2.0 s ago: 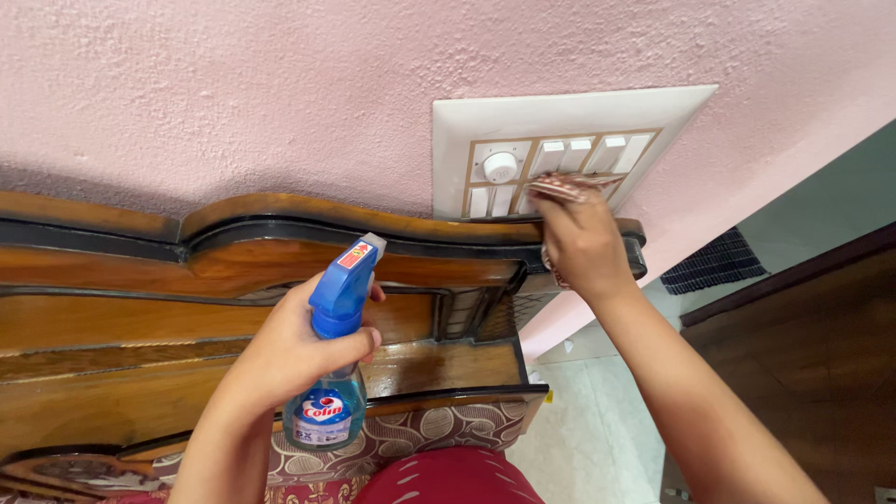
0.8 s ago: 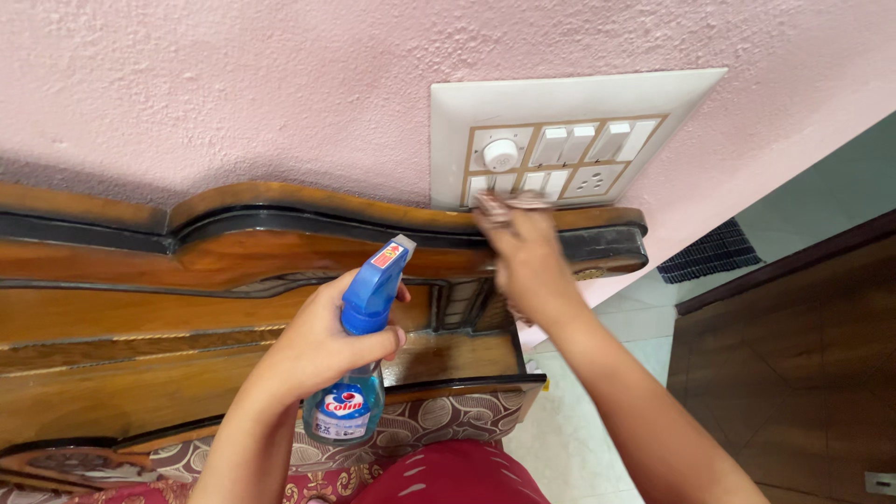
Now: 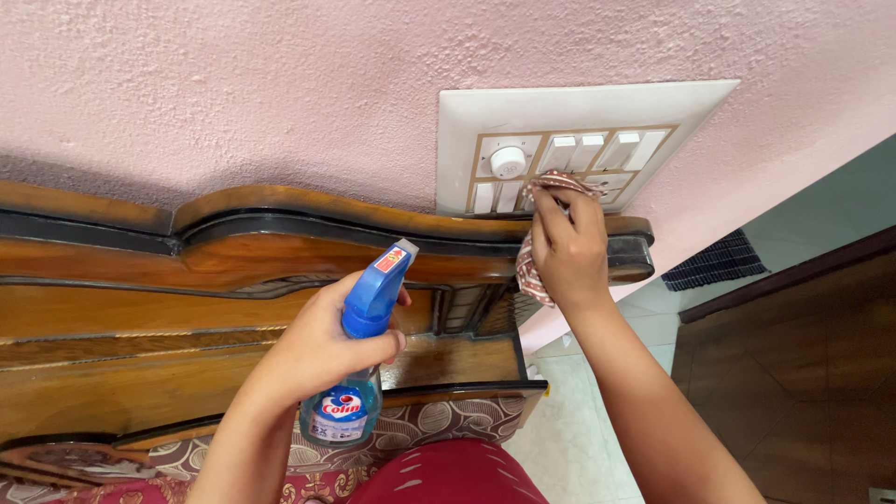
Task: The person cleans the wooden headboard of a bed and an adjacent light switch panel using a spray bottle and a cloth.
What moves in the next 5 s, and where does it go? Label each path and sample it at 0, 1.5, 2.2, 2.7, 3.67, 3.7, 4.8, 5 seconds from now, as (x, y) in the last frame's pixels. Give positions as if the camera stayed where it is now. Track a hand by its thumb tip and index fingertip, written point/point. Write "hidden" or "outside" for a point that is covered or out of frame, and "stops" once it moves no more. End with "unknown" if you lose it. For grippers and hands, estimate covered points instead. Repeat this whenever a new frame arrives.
blue Colin spray bottle: (353, 357) (348, 361) (349, 368) (338, 370) (308, 383) stops
brown and white patterned cloth: (552, 193) (564, 190) (565, 192) (570, 190) (629, 162) (632, 161) (496, 179) (458, 153)
left hand: (400, 344)/(403, 309) (395, 347)/(398, 311) (399, 353)/(400, 316) (389, 359)/(391, 319) (360, 373)/(366, 335) stops
right hand: (540, 210)/(536, 189) (549, 206)/(548, 191) (543, 200)/(548, 182) (547, 199)/(551, 182) (604, 188)/(590, 168) (616, 188)/(600, 167) (479, 222)/(459, 201) (448, 231)/(433, 211)

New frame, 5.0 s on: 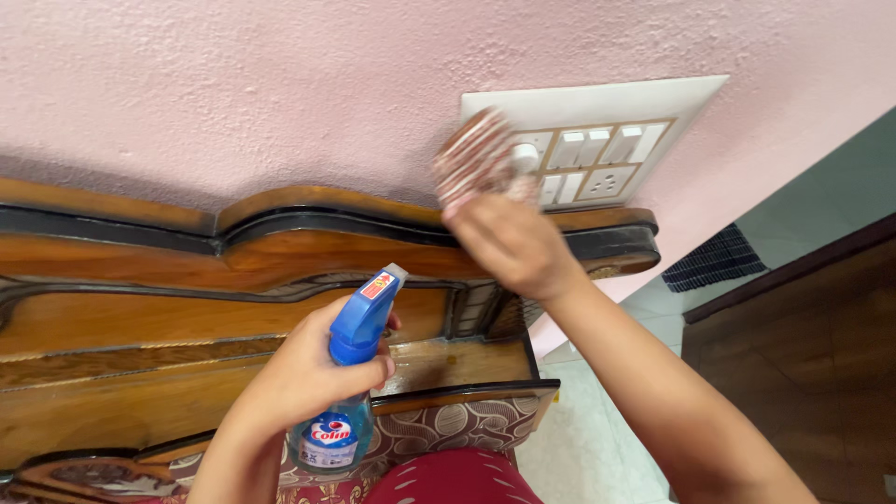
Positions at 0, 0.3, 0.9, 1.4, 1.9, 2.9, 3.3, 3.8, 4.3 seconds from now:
blue Colin spray bottle: (343, 382) (333, 386) (338, 381) (327, 378) (340, 374) (398, 338) (392, 342) (403, 349) (426, 341)
brown and white patterned cloth: (476, 158) (549, 143) (555, 100) (578, 110) (634, 92) (644, 95) (644, 200) (474, 209) (562, 228)
left hand: (390, 369)/(395, 332) (378, 372)/(384, 334) (386, 369)/(390, 334) (375, 365)/(379, 326) (390, 363)/(392, 326) (443, 331)/(449, 293) (436, 335)/(441, 298) (449, 342)/(453, 306) (467, 335)/(474, 302)
right hand: (468, 233)/(454, 214) (547, 190)/(532, 151) (530, 157)/(522, 125) (550, 147)/(560, 148) (611, 141)/(603, 136) (619, 141)/(614, 133) (658, 201)/(646, 187) (458, 260)/(444, 234) (560, 272)/(541, 251)

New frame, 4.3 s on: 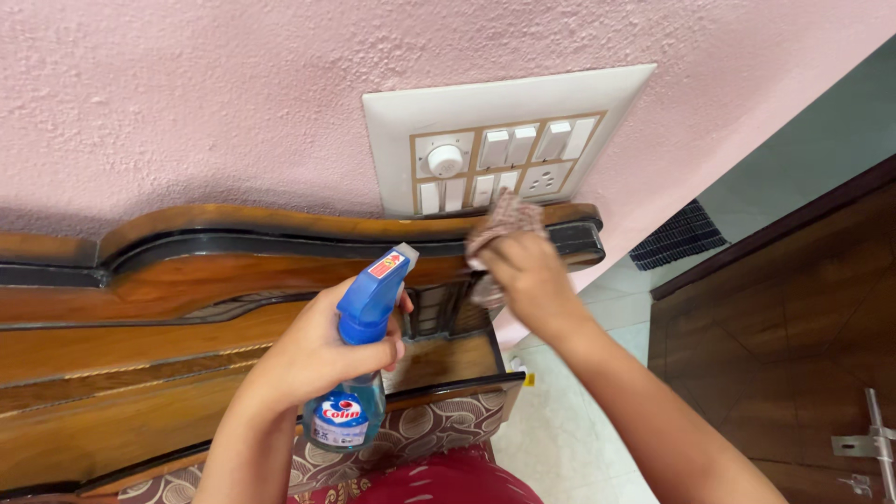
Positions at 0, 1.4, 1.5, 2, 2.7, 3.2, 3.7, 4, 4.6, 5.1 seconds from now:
blue Colin spray bottle: (353, 361) (327, 386) (328, 385) (332, 366) (292, 380) (234, 441) (260, 460) (296, 433) (405, 376) (440, 342)
brown and white patterned cloth: (504, 227) (453, 230) (414, 228) (388, 227) (343, 256) (332, 259) (439, 242) (474, 239) (551, 240) (549, 239)
left hand: (396, 351)/(406, 315) (375, 373)/(382, 334) (377, 371)/(381, 333) (371, 338)/(375, 302) (324, 345)/(319, 313) (269, 408)/(275, 370) (297, 433)/(303, 395) (338, 406)/(339, 371) (450, 349)/(448, 319) (480, 310)/(474, 280)
right hand: (505, 272)/(484, 252) (469, 240)/(453, 208) (427, 240)/(407, 215) (400, 280)/(372, 251) (360, 278)/(328, 244) (349, 274)/(315, 240) (442, 265)/(420, 239) (475, 265)/(457, 239) (566, 253)/(539, 237) (563, 254)/(537, 238)

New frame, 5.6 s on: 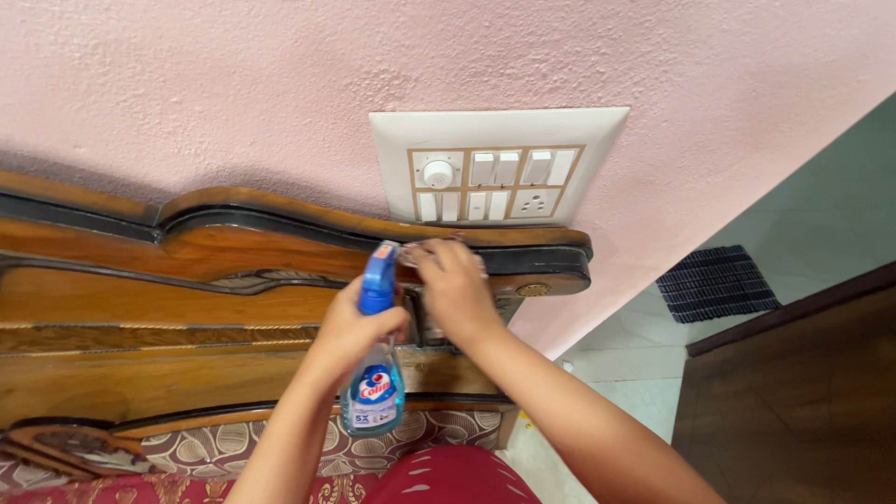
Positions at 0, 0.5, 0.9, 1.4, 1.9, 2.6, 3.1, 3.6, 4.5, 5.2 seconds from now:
blue Colin spray bottle: (375, 342) (326, 347) (345, 343) (355, 353) (369, 347) (387, 342) (363, 344) (310, 350) (198, 371) (185, 372)
brown and white patterned cloth: (420, 252) (387, 245) (495, 260) (484, 260) (539, 264) (501, 260) (437, 253) (352, 244) (250, 223) (271, 227)
left hand: (405, 315)/(400, 293) (351, 318)/(342, 294) (370, 315)/(363, 291) (379, 325)/(372, 301) (395, 322)/(390, 299) (414, 319)/(411, 295) (387, 318)/(383, 295) (332, 320)/(329, 298) (219, 345)/(220, 315) (208, 346)/(212, 314)
right hand: (430, 279)/(412, 249) (385, 270)/(370, 245) (510, 278)/(485, 256) (501, 284)/(475, 260) (550, 283)/(523, 261) (514, 279)/(492, 258) (448, 273)/(423, 258) (364, 262)/(338, 242) (189, 263)/(193, 250) (288, 251)/(250, 218)

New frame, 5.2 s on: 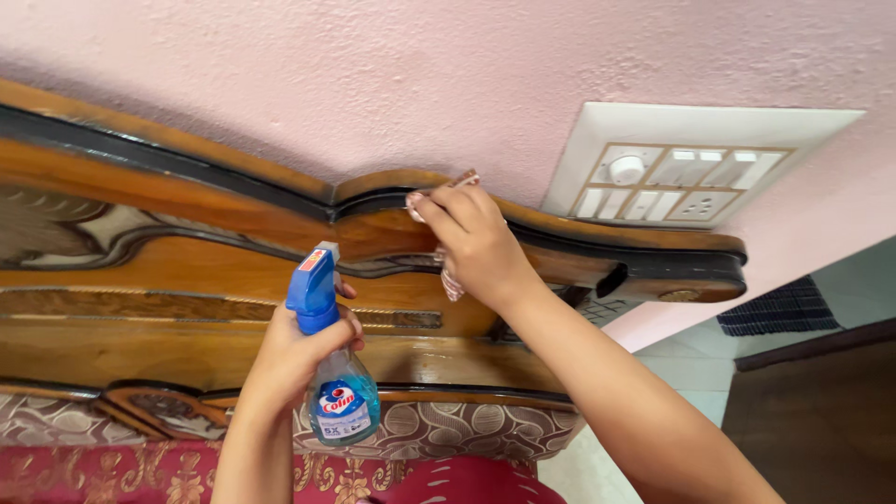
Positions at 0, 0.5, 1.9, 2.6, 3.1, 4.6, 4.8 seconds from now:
blue Colin spray bottle: (329, 350) (385, 344) (473, 336) (536, 343) (561, 348) (644, 340) (632, 335)
brown and white patterned cloth: (431, 210) (557, 246) (631, 271) (693, 306) (704, 296) (698, 310) (679, 312)
left hand: (352, 326)/(350, 294) (410, 321)/(410, 290) (506, 322)/(507, 295) (569, 331)/(565, 302) (593, 336)/(589, 309) (691, 338)/(681, 311) (677, 330)/(668, 305)
right hand: (441, 235)/(416, 199) (564, 276)/(548, 244) (645, 269)/(623, 241) (725, 297)/(723, 277) (730, 291)/(720, 262) (726, 291)/(721, 268) (710, 288)/(711, 274)

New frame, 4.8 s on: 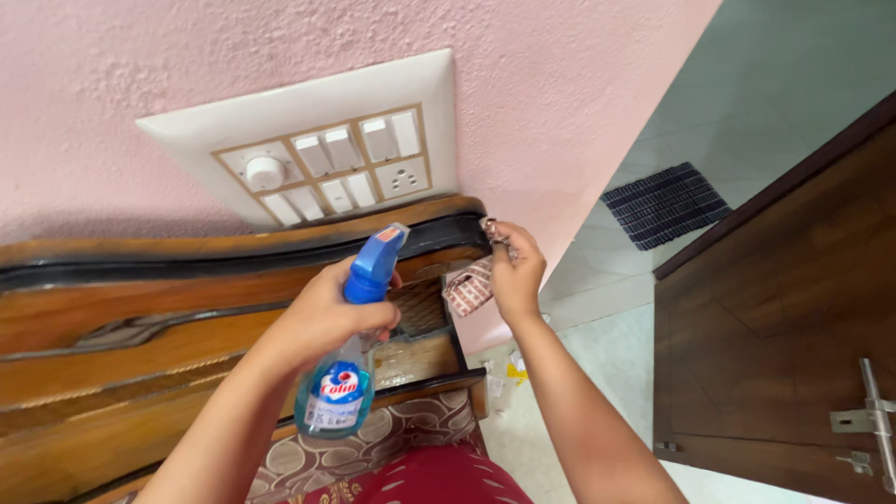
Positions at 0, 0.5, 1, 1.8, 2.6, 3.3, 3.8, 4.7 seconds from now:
blue Colin spray bottle: (351, 336) (362, 335) (347, 331) (265, 355) (230, 379) (135, 417) (164, 407) (192, 397)
brown and white patterned cloth: (475, 274) (486, 271) (487, 272) (440, 222) (438, 228) (187, 265) (397, 258) (298, 233)
left hand: (397, 316)/(398, 288) (408, 317)/(408, 290) (389, 314)/(391, 286) (297, 327)/(303, 297) (255, 347)/(261, 315) (155, 381)/(152, 342) (179, 375)/(182, 339) (208, 366)/(208, 325)
right hand: (498, 240)/(492, 227) (504, 236)/(482, 215) (508, 254)/(482, 226) (470, 259)/(424, 242) (463, 251)/(424, 243) (221, 293)/(161, 279) (420, 250)/(382, 243) (312, 268)/(267, 244)

